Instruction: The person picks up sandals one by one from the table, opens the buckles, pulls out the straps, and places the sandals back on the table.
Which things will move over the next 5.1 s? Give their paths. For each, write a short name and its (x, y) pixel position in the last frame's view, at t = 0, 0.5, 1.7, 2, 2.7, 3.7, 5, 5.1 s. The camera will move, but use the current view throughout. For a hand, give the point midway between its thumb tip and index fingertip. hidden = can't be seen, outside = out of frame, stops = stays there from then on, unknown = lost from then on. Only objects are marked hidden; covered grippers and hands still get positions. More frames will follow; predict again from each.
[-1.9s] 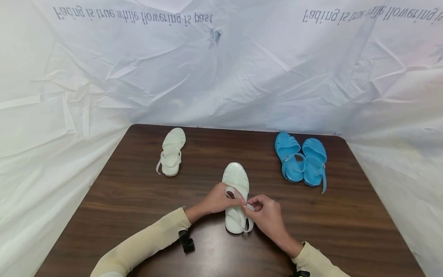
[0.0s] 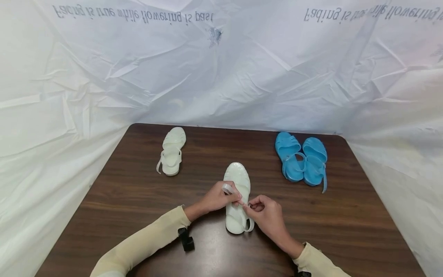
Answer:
white sandal: (237, 197) (237, 198) (237, 197) (237, 198) (236, 198) (236, 196) (210, 152) (206, 150)
left hand: (242, 200) (243, 192) (234, 192) (235, 194) (232, 200) (232, 203) (204, 154) (201, 151)
right hand: (249, 209) (245, 207) (260, 209) (259, 207) (244, 205) (248, 206) (220, 160) (216, 157)

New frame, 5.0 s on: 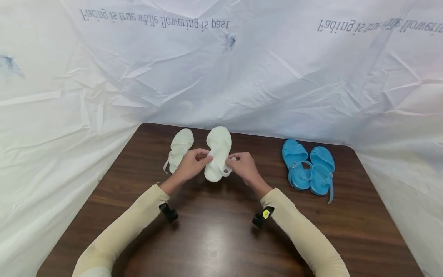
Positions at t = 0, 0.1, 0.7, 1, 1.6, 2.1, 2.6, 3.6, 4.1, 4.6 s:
white sandal: (218, 154) (214, 152) (205, 150) (204, 152) stops
white sandal: (179, 149) (179, 149) (179, 149) (179, 152) (180, 152) (179, 153) (179, 152) (171, 150) (174, 141) (187, 143)
left hand: (212, 156) (209, 152) (183, 140) (173, 144) (172, 152) (173, 154) (169, 152) (161, 149) (164, 140) (177, 143)
right hand: (228, 163) (224, 159) (214, 156) (213, 157) (211, 158) (209, 159) (210, 159) (212, 149) (202, 139) (196, 142)

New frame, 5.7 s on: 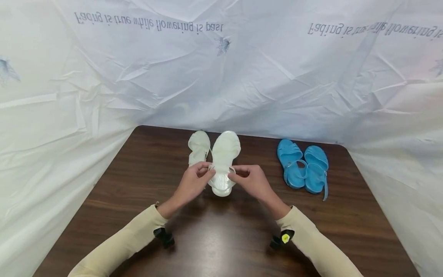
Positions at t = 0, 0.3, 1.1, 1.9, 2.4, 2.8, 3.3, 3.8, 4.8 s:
white sandal: (224, 163) (228, 175) (234, 201) stops
left hand: (215, 169) (220, 181) (228, 204) (224, 208) (221, 216) (222, 217) (223, 215) (223, 212) (222, 215)
right hand: (229, 173) (234, 185) (241, 210) (235, 198) (222, 208) (225, 211) stops

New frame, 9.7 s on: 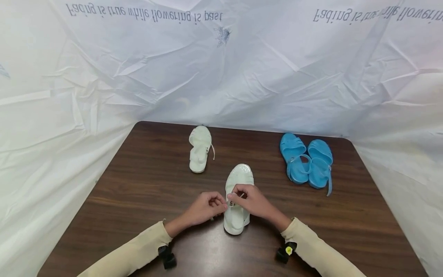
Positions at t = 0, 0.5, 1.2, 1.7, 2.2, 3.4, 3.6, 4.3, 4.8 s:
left hand: (228, 209) (232, 208) (229, 201) (213, 199) (215, 208) (232, 209) stops
right hand: (233, 200) (235, 201) (234, 199) (234, 200) (236, 202) (236, 205) (237, 205) (249, 202) (234, 199)

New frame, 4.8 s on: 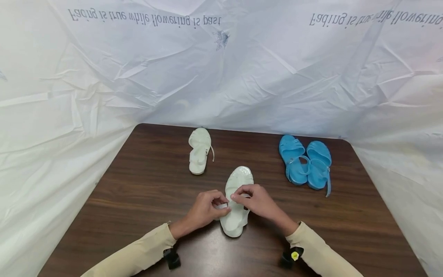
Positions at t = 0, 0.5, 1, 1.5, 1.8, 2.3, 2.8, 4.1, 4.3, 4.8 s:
white sandal: (237, 202) (237, 202) (237, 202) (236, 203) (236, 203) (236, 203) (236, 203) (234, 201) (233, 198) (229, 187)
left hand: (231, 210) (229, 210) (228, 210) (226, 209) (228, 207) (228, 199) (222, 200) (223, 214) (220, 211) (216, 199)
right hand: (234, 200) (233, 206) (239, 207) (246, 202) (249, 197) (237, 194) (237, 197) (240, 213) (239, 209) (235, 199)

